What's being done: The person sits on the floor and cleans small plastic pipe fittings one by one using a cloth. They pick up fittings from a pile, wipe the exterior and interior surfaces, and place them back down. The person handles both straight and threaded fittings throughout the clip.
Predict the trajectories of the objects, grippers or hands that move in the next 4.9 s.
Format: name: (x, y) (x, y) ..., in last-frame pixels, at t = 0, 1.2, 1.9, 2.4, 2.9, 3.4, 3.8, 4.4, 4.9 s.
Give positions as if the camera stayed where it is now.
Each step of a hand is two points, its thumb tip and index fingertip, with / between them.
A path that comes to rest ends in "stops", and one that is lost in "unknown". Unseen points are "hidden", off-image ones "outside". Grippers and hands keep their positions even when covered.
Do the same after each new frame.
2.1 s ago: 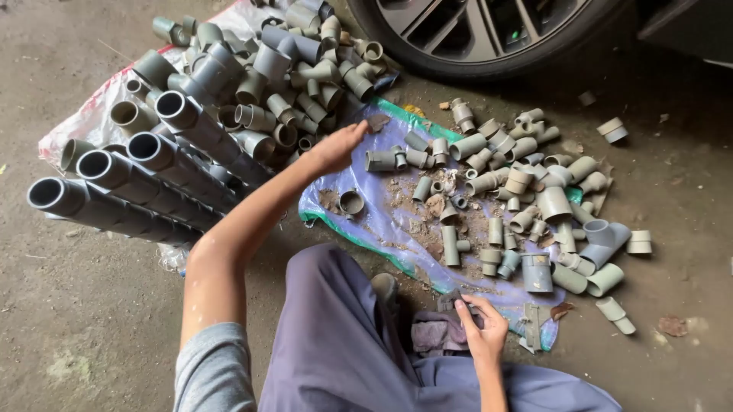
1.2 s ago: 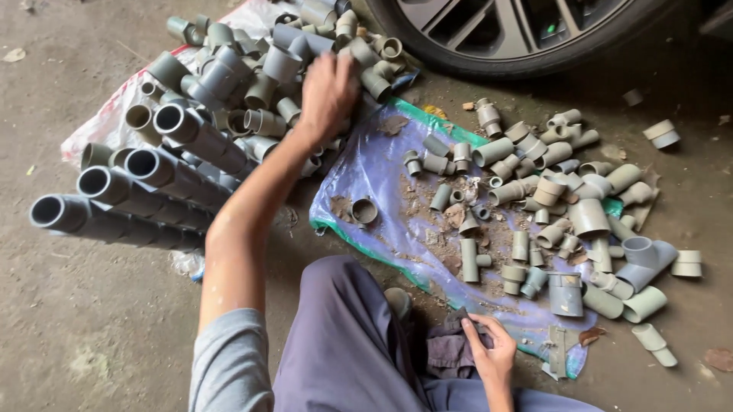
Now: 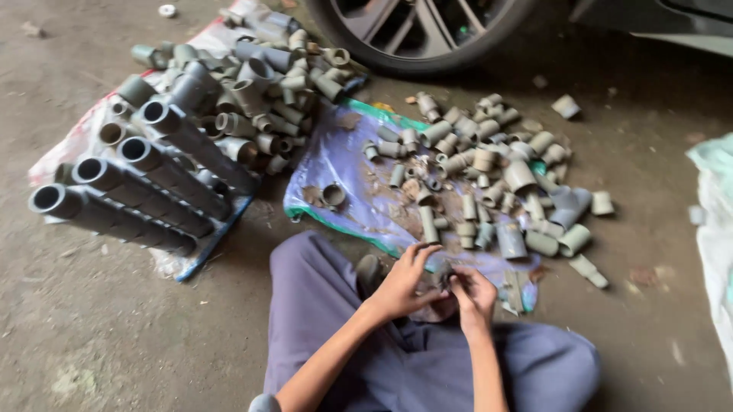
pinkish-purple cloth: (435, 295) (459, 303) (444, 283) (445, 275) (432, 282) (410, 287) (421, 291) (405, 274) (422, 299)
gray-green straight pipe coupling: (542, 244) (542, 244) (542, 244) (543, 242) (518, 244) (438, 285) (460, 291) (453, 296) (443, 285)
left hand: (445, 295)/(442, 244) (433, 287)/(435, 294) (433, 277)/(431, 274) (442, 270)/(439, 267) (425, 261)/(423, 262) (409, 275)/(402, 259) (419, 283)/(419, 261) (371, 245)/(370, 227) (449, 322)/(439, 266)
right hand: (451, 277)/(453, 273) (485, 302)/(488, 316) (547, 257)/(549, 243) (540, 252)/(559, 245) (533, 250)/(512, 245) (443, 300)/(447, 273) (465, 299)/(461, 277) (455, 318)/(450, 287) (429, 301)/(440, 283)

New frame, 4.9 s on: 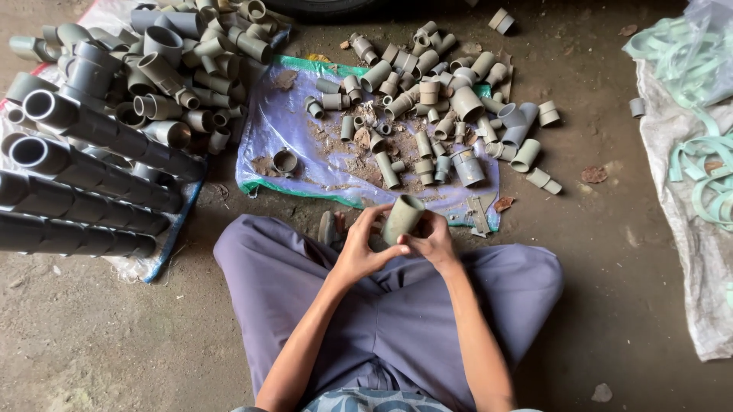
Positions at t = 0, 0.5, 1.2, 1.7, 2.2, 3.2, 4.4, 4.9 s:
pinkish-purple cloth: (384, 238) (391, 237) (467, 215) (625, 137) (508, 145) (354, 241) (358, 255) (378, 256)
gray-green straight pipe coupling: (402, 220) (353, 198) (348, 192) (358, 194) (350, 195) (358, 197) (362, 202) (375, 209)
left hand: (411, 252)/(393, 202) (347, 205)/(347, 190) (344, 203)/(342, 185) (355, 205)/(351, 187) (348, 206)/(344, 188) (344, 201)/(351, 184) (346, 201)/(349, 179) (360, 209)/(363, 191)
right hand: (392, 238)/(400, 219) (402, 234)/(416, 208) (523, 185)/(533, 184) (666, 141)/outside (611, 128)/(622, 98) (359, 200)/(352, 194) (353, 229)/(342, 219) (378, 220)/(365, 221)

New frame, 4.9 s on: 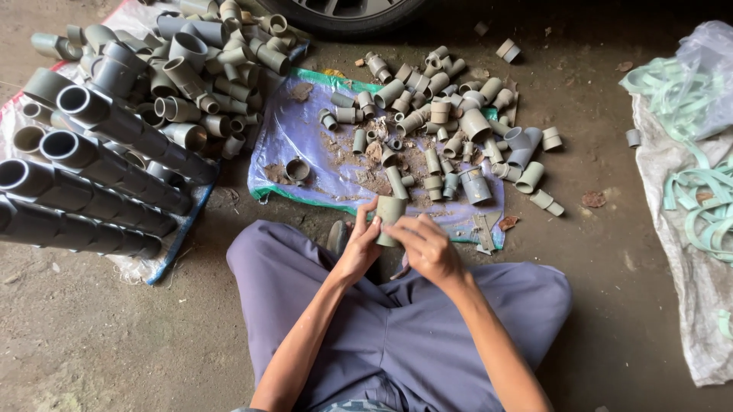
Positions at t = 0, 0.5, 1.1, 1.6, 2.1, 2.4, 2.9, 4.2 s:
pinkish-purple cloth: (399, 265) (393, 257) (402, 263) (389, 257) (392, 248) (383, 258) stops
left hand: (375, 219)/(377, 202) (370, 215)/(383, 193) (382, 216)/(387, 193) (372, 214)/(373, 190) (377, 215)/(378, 190) (357, 207)/(375, 190) (373, 218)/(382, 199) (364, 223)/(368, 207)
right hand: (400, 230)/(387, 230) (401, 222)/(396, 213) (401, 213)/(395, 216) (386, 224)/(382, 230) (396, 199)/(392, 208) (390, 222)/(389, 220) (394, 227)/(388, 231) (379, 223)/(380, 217)

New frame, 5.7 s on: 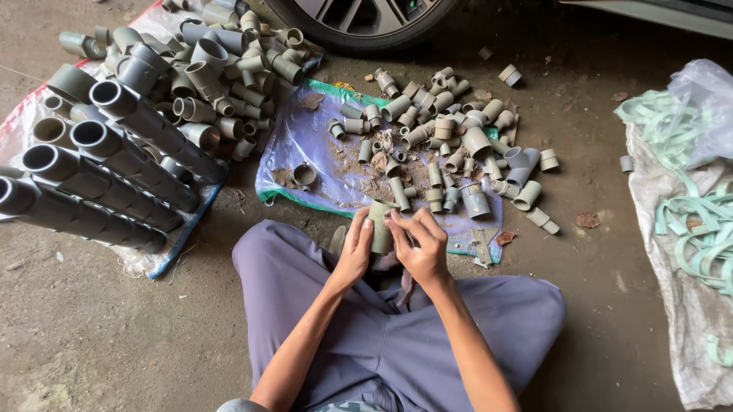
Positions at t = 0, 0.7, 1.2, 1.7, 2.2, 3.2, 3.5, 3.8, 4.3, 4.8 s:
pinkish-purple cloth: (399, 272) (394, 261) (394, 265) (393, 255) (392, 257) (386, 265) (391, 263) (391, 260) (392, 268) (401, 260)
left hand: (370, 222)/(379, 206) (368, 223)/(378, 214) (370, 223)/(376, 214) (359, 219)/(376, 200) (371, 220)/(376, 194) (372, 221)/(380, 204) (380, 229)/(382, 198) (380, 230)/(382, 198) (387, 242)/(389, 208) (383, 231)/(376, 218)
right hand: (388, 220)/(389, 217) (398, 216)/(402, 217) (391, 210)/(395, 216) (405, 212)/(406, 214) (401, 210)/(403, 212) (387, 239)/(386, 239) (391, 227)/(389, 233) (399, 221)/(396, 224) (400, 225)/(399, 229) (421, 237)/(421, 228)

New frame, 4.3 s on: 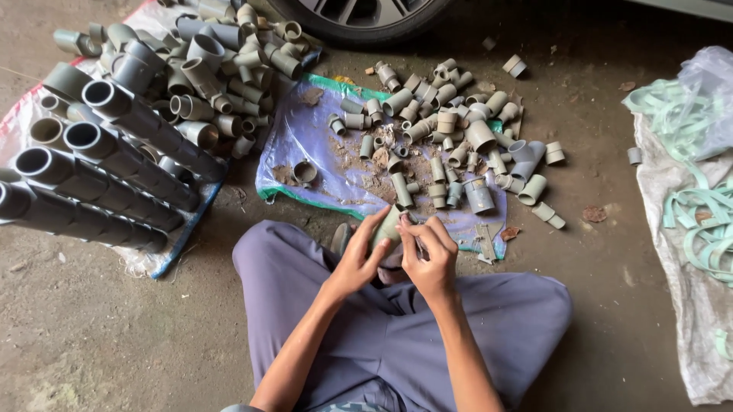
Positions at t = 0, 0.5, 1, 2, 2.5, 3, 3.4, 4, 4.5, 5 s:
pinkish-purple cloth: (393, 268) (401, 259) (389, 271) (445, 298) outside (469, 409) (455, 352) (432, 338) (423, 358) (398, 358)
gray-green straight pipe coupling: (388, 230) (388, 222) (385, 227) (359, 255) (464, 286) (478, 298) (472, 246) (462, 245) (439, 257) (425, 251)
left hand: (388, 240)/(389, 206) (383, 229)/(376, 215) (375, 227)/(377, 216) (334, 222)/(369, 226) (467, 287)/(435, 228) (483, 291)/(460, 253) (479, 237)/(462, 200) (464, 238)/(454, 200) (457, 274)/(417, 207) (430, 272)/(404, 189)
right hand: (400, 224)/(400, 228) (422, 235)/(423, 226) (403, 229)/(403, 225) (482, 274)/(476, 253) (508, 369)/(524, 355) (492, 349)/(484, 346) (475, 296)/(463, 316) (458, 282)/(452, 298) (437, 306)/(428, 321) (412, 300)/(403, 309)

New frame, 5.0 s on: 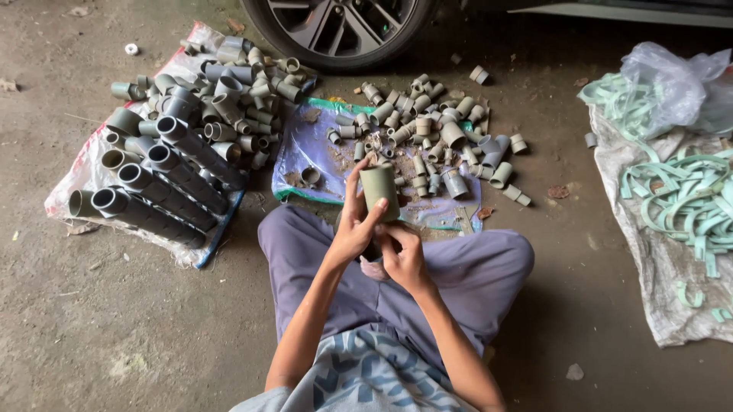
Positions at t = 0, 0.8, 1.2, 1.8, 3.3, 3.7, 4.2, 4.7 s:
pinkish-purple cloth: (373, 263) (390, 216) (381, 245) (384, 250) (389, 253) (395, 252) (394, 245) (410, 246)
gray-green straight pipe coupling: (380, 193) (387, 179) (378, 199) (380, 208) (394, 210) (381, 205) (386, 215) (374, 214)
left hand: (384, 204)/(366, 160) (387, 182)/(374, 165) (381, 198)/(372, 187) (387, 209)/(375, 191) (396, 220)/(385, 190) (381, 215)/(378, 190) (385, 227)/(373, 196) (371, 225)/(361, 198)
right hand: (379, 228)/(375, 234) (403, 202)/(396, 200) (381, 218)/(380, 233) (388, 230)/(384, 238) (392, 238)/(386, 243) (403, 245)/(392, 242) (407, 218)/(401, 205) (424, 214)/(420, 196)

